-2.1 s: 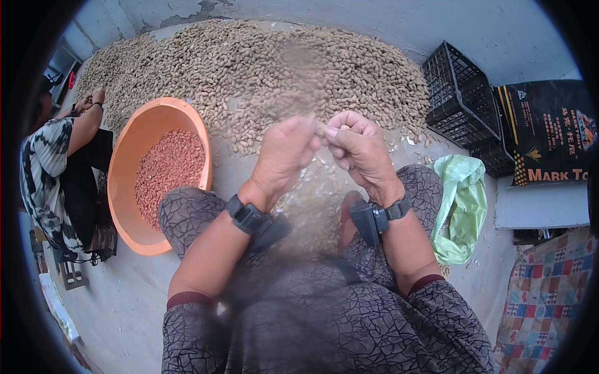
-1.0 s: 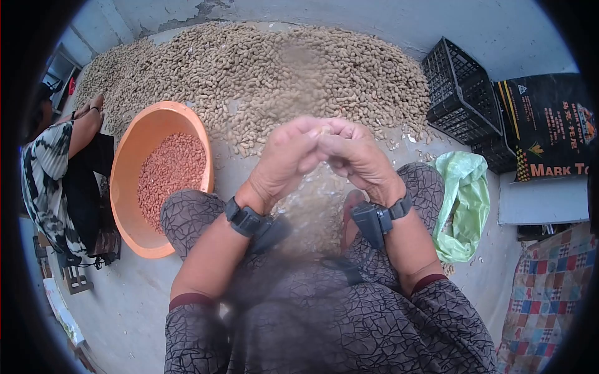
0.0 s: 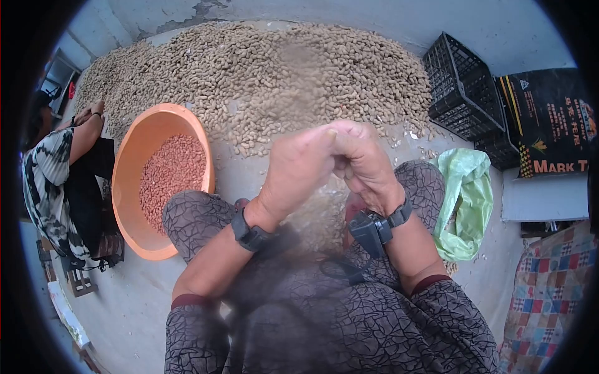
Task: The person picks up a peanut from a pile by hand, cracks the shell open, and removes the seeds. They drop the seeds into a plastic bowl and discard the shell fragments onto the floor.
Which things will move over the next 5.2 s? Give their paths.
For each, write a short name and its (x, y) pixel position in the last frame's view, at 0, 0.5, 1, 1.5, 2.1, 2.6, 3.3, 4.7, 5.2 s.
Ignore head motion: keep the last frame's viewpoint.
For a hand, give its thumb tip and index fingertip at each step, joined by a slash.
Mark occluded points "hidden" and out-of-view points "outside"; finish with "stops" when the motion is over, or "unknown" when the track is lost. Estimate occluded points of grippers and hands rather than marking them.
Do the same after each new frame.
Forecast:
peanut in shell: (332, 133) (322, 125) (316, 129) (321, 137) hidden hidden hidden (325, 141) hidden
left hand: (336, 131)/(348, 127) (313, 124)/(336, 135) (308, 122)/(322, 121) (317, 133)/(320, 140) (313, 132)/(315, 139) (319, 137)/(319, 145) (308, 128)/(319, 131) (302, 130)/(311, 143) (330, 147)/(336, 143)

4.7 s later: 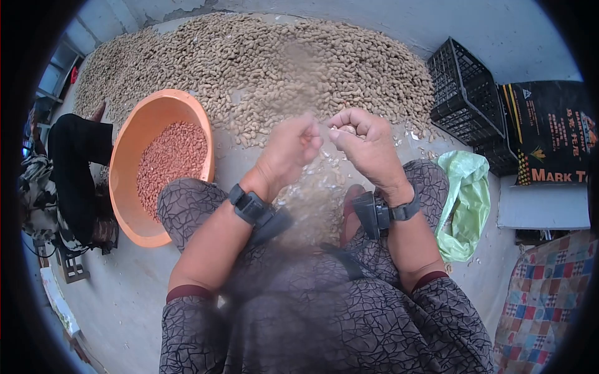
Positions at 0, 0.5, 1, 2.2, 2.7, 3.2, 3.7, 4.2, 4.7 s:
peanut in shell: hidden (340, 145) (323, 130) hidden (341, 123) (337, 111) (339, 116) (328, 110) (324, 113)
left hand: (311, 118)/(319, 130) (338, 134)/(344, 132) (316, 120)/(323, 125) (329, 122)/(345, 129) (342, 120)/(351, 128) (329, 109)/(347, 110) (335, 119)/(346, 118) (321, 112)/(335, 112) (321, 111)/(338, 109)
right hand: (334, 129)/(332, 124) (340, 117)/(326, 136) (336, 117)/(325, 135) (330, 130)/(314, 131) (333, 122)/(324, 122) (335, 114)/(325, 121) (329, 121)/(325, 128) (338, 106)/(333, 122) (330, 108)/(327, 119)

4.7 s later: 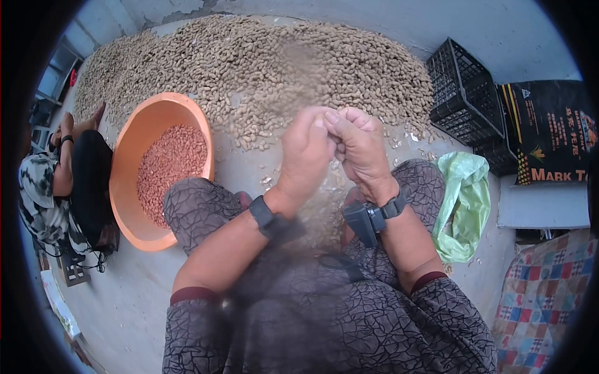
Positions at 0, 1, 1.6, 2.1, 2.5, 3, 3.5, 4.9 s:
peanut in shell: (325, 119) (317, 125) (331, 122) (331, 126) (319, 132) (330, 129) hidden hidden
left hand: (322, 118)/(339, 116) (309, 118)/(318, 133) (322, 123)/(330, 129) (323, 123)/(331, 134) (320, 135)/(321, 144) (311, 127)/(316, 138) (340, 145)/(346, 140) (321, 128)/(329, 142)
right hand: (331, 115)/(328, 126) (320, 137)/(322, 138) (339, 124)/(338, 125) (343, 123)/(336, 121) (331, 136)/(326, 131) (342, 122)/(340, 126) (341, 113)/(328, 144) (323, 144)/(326, 135)

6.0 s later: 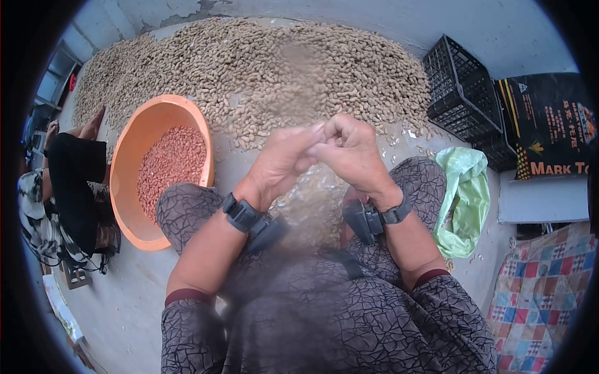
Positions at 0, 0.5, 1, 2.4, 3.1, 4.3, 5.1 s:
left hand: (321, 126)/(329, 139) (315, 117)/(324, 143) (282, 111)/(293, 124) (326, 119)/(325, 117) (322, 121)/(325, 119) (318, 129)/(319, 126) (327, 120)/(341, 115)
right hand: (317, 144)/(327, 145) (318, 142)/(330, 147) (319, 131)/(327, 136) (324, 131)/(327, 125) (329, 122)/(327, 125) (328, 124)/(323, 123) (327, 130)/(319, 119)

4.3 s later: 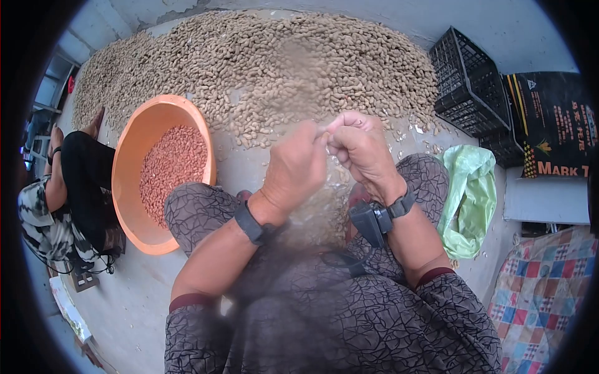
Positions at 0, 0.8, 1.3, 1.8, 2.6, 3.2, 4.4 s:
peanut in shell: (325, 134) (335, 137) (341, 137) (339, 127) (333, 127) (329, 127) hidden
left hand: (322, 139)/(323, 135) (331, 134)/(348, 127) (345, 160)/(361, 137) (339, 135)/(353, 125) (341, 153)/(356, 125) (325, 129)/(343, 131) (334, 133)/(337, 141)
right hand: (332, 134)/(328, 133) (332, 148)/(322, 132) (337, 137)/(329, 138) (339, 128)/(333, 129) (327, 139)/(330, 140) (318, 135)/(321, 132) (347, 138)/(349, 142)

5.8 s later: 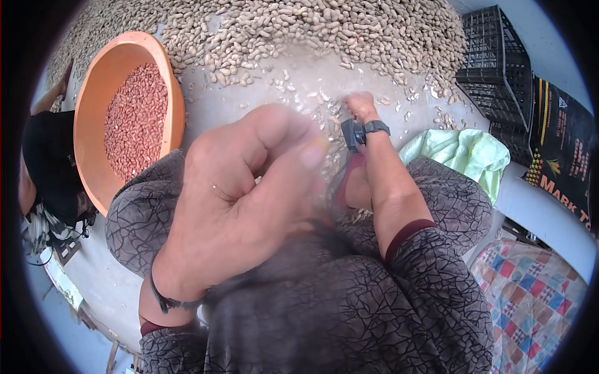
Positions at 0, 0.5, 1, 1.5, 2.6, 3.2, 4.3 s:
peanut in shell: hidden hidden hidden (328, 108) (312, 166) (297, 132) (315, 98)
left hand: (312, 148)/(316, 149) (313, 147)/(322, 147) (348, 126)/(346, 132) (315, 120)/(309, 108) (311, 171)/(307, 149) (288, 137)/(284, 131) (317, 131)/(315, 147)
right hand: (343, 100)/(343, 104) (353, 121)/(353, 122) (348, 148)/(352, 144) (336, 96)/(325, 98) (320, 169)/(311, 150) (309, 137)/(305, 129) (342, 105)/(338, 108)

